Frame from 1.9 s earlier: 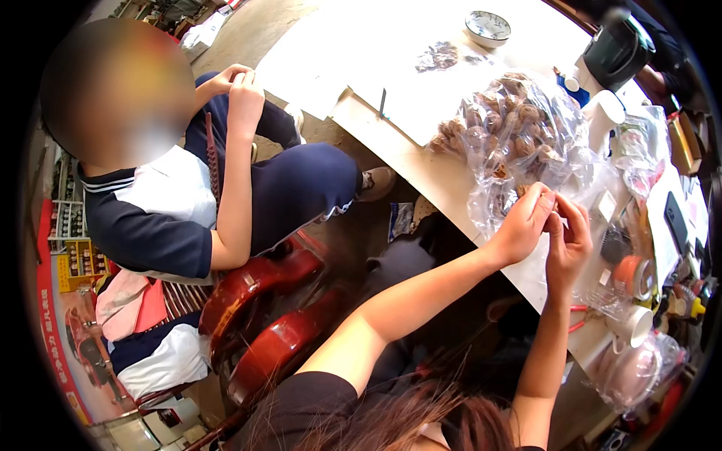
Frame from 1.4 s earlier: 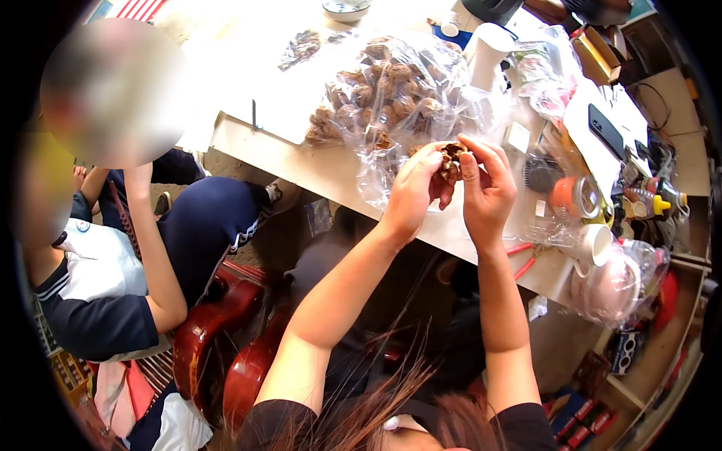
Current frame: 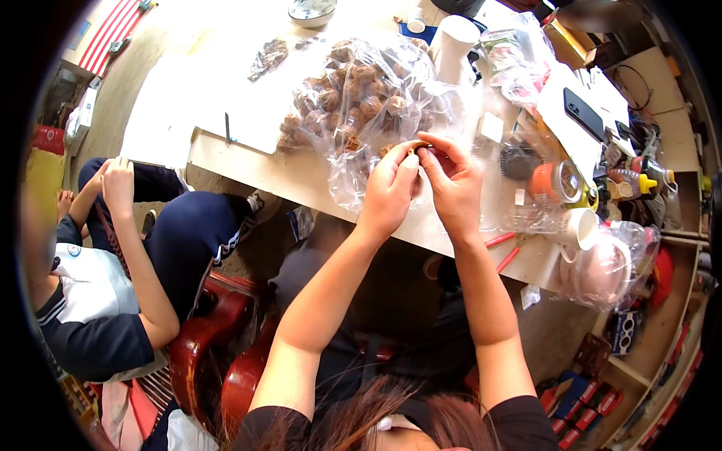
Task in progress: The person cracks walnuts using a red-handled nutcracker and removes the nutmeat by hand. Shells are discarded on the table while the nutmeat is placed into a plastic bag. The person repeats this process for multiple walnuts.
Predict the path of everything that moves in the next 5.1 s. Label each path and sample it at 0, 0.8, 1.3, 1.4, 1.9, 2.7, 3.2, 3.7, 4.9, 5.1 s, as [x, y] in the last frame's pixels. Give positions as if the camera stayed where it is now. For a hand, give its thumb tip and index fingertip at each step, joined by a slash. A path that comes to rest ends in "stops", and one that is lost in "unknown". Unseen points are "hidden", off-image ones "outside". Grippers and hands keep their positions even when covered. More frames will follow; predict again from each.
cracked walnut: [420, 150] [416, 148] [403, 155] [404, 155] [404, 153] [414, 148] stops
left hand: [414, 152]/[429, 146] [413, 149]/[426, 152] [405, 160]/[414, 148] [407, 158]/[416, 142] [405, 157]/[415, 141] [414, 155]/[411, 142] [416, 159]/[414, 141] [413, 154]/[412, 149] [405, 151]/[410, 136] [406, 157]/[411, 138]

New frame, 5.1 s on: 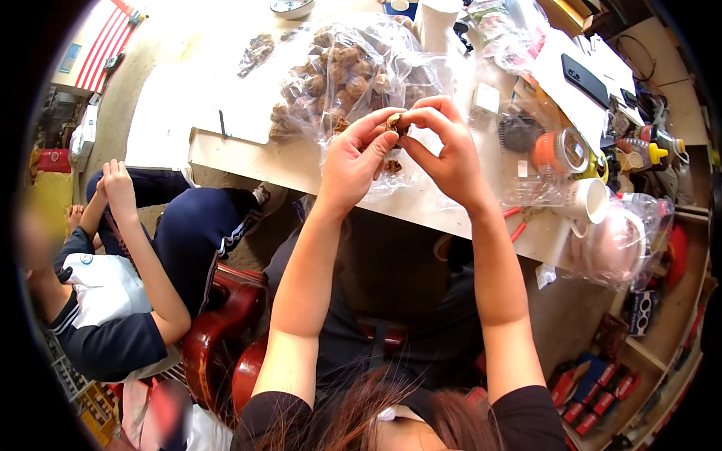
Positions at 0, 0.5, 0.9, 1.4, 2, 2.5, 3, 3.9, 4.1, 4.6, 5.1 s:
cracked walnut: [395, 124] [388, 122] [388, 129] [403, 126] [411, 139] [410, 139] [418, 129] [429, 125] [409, 127] [388, 124] [372, 108]
left hand: [392, 133]/[397, 114] [388, 134]/[390, 111] [386, 144]/[391, 119] [398, 136]/[408, 116] [400, 124]/[406, 153] [391, 116]/[408, 155] [410, 123]/[417, 149] [406, 129]/[422, 143] [376, 117]/[391, 120] [370, 104]/[391, 111] [358, 104]/[383, 108]
right hand: [404, 140]/[405, 122] [399, 144]/[398, 122] [399, 145]/[401, 126] [415, 115]/[406, 133] [415, 130]/[415, 153] [420, 129]/[421, 146] [429, 118]/[426, 137] [450, 107]/[432, 140] [422, 118]/[412, 148] [400, 129]/[383, 120] [394, 140]/[400, 114]

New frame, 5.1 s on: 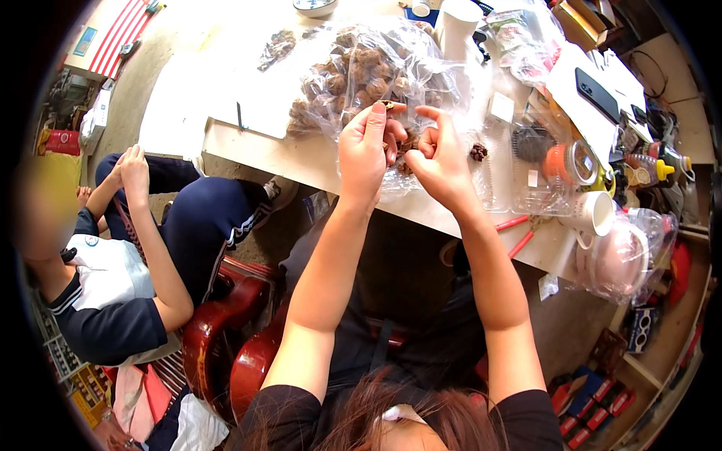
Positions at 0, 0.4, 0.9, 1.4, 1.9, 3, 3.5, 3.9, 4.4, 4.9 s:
cracked walnut: [393, 109] [412, 122] [410, 124] [416, 123] [392, 127] [402, 129] hidden hidden hidden hidden
left hand: [379, 104]/[403, 111] [402, 112]/[419, 136] [397, 111]/[408, 140] [402, 113]/[414, 128] [350, 101]/[398, 103] [365, 105]/[419, 104] [362, 107]/[408, 108] [354, 106]/[409, 114] [358, 105]/[382, 98] [330, 98]/[328, 95]
right hand: [412, 142]/[418, 117] [423, 131]/[418, 110] [420, 135]/[423, 128] [430, 122]/[426, 122] [427, 127]/[423, 118] [419, 132]/[416, 118] [461, 117]/[455, 116] [487, 137]/[481, 155] [474, 146]/[469, 150] [399, 160]/[396, 145]

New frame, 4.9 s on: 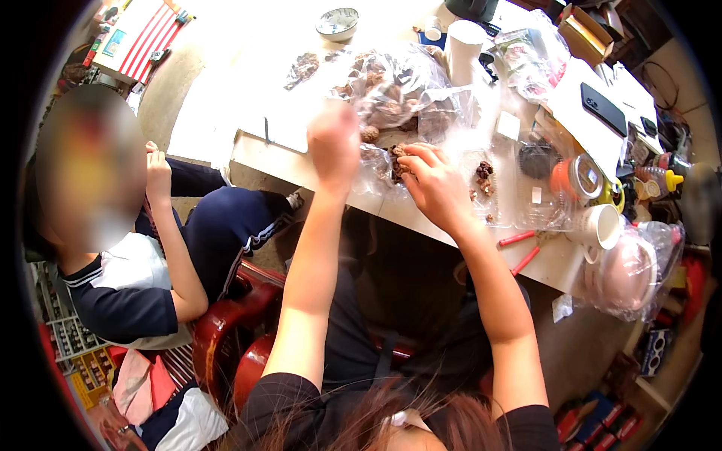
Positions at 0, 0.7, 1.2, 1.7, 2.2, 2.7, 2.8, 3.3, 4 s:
whole brown walnut: hidden hidden hidden [410, 122] [446, 173] [445, 187] [439, 184] [421, 175] [427, 166]
red-handled nutcracker: [532, 241] [532, 241] [532, 241] [538, 238] [534, 272] [404, 255] [392, 250] [359, 248] [358, 240]
left hand: [348, 119]/[346, 116] [374, 136]/[373, 134] [403, 131]/[399, 123] [395, 125]/[402, 114] [434, 180]/[440, 155] [435, 200]/[442, 174] [432, 197]/[438, 171] [422, 188]/[422, 161] [425, 174]/[429, 154]
right hand: [409, 176]/[406, 163] [470, 177]/[466, 168] [513, 238]/[529, 238] [521, 229]/[542, 238] [541, 270]/[535, 260] [438, 265]/[419, 255] [431, 262]/[408, 247] [423, 264]/[391, 242] [431, 237]/[395, 226]

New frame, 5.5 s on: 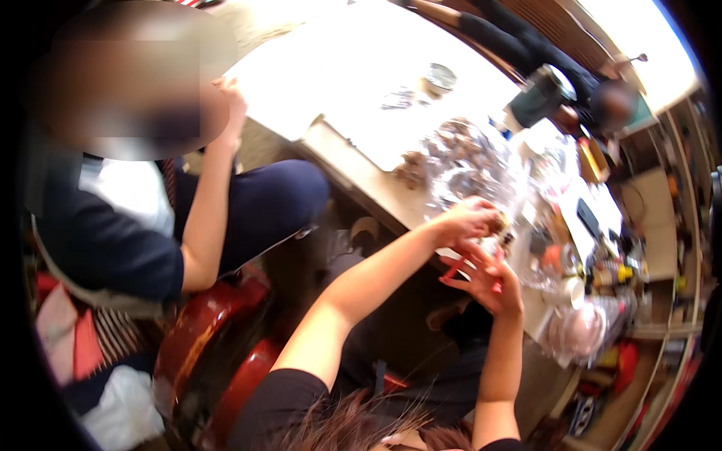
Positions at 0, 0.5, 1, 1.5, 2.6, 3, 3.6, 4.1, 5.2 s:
whole brown walnut: [496, 223] [494, 220] [492, 215] [494, 217] [490, 211] [488, 208] [491, 210] [490, 207] [491, 213]
red-handled nutcracker: [479, 254] [479, 252] [488, 247] [493, 249] [486, 240] stops
left hand: [498, 213]/[499, 213] [495, 207]/[501, 214] [486, 199]/[498, 210] [488, 203]/[497, 213] stops
right hand: [491, 271]/[462, 241] [493, 268]/[466, 250] [481, 261]/[474, 262] [503, 266]/[463, 235] [498, 257]/[463, 239] [500, 258]/[462, 240] [502, 258]/[458, 235] [503, 254]/[459, 235] [497, 252]/[468, 232]

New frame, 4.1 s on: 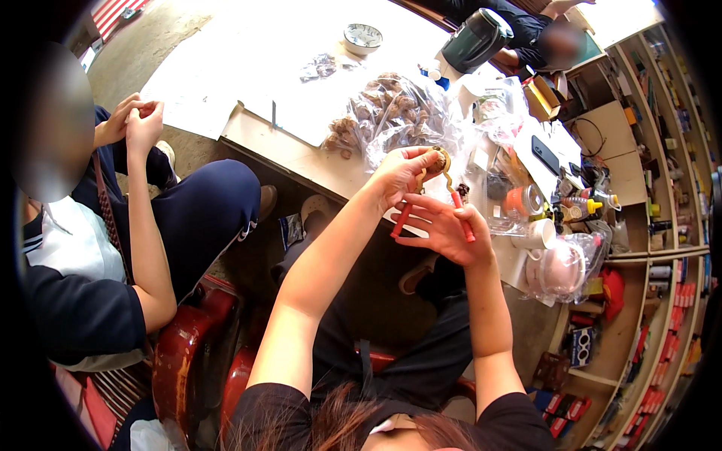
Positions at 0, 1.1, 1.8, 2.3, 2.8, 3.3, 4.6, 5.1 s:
whole brown walnut: [435, 161] [438, 167] [431, 165] [430, 157] [431, 156] [431, 160] [422, 161] [432, 188]
red-handled nutcracker: [434, 196] [434, 198] [425, 199] [430, 192] [434, 190] [438, 192] [504, 251] [513, 254]
left hand: [433, 152]/[439, 153] [436, 155]/[445, 159] [432, 163]/[432, 156] [431, 164]/[427, 149] [431, 163]/[431, 147] [431, 169]/[432, 152] [417, 142]/[426, 162] [438, 162]/[434, 190]
right hand: [458, 210]/[406, 198] [451, 210]/[415, 193] [420, 208]/[405, 197] [416, 205]/[422, 200] [421, 205]/[426, 200] [422, 209]/[425, 202] [494, 264]/[498, 262] [485, 210]/[504, 202]

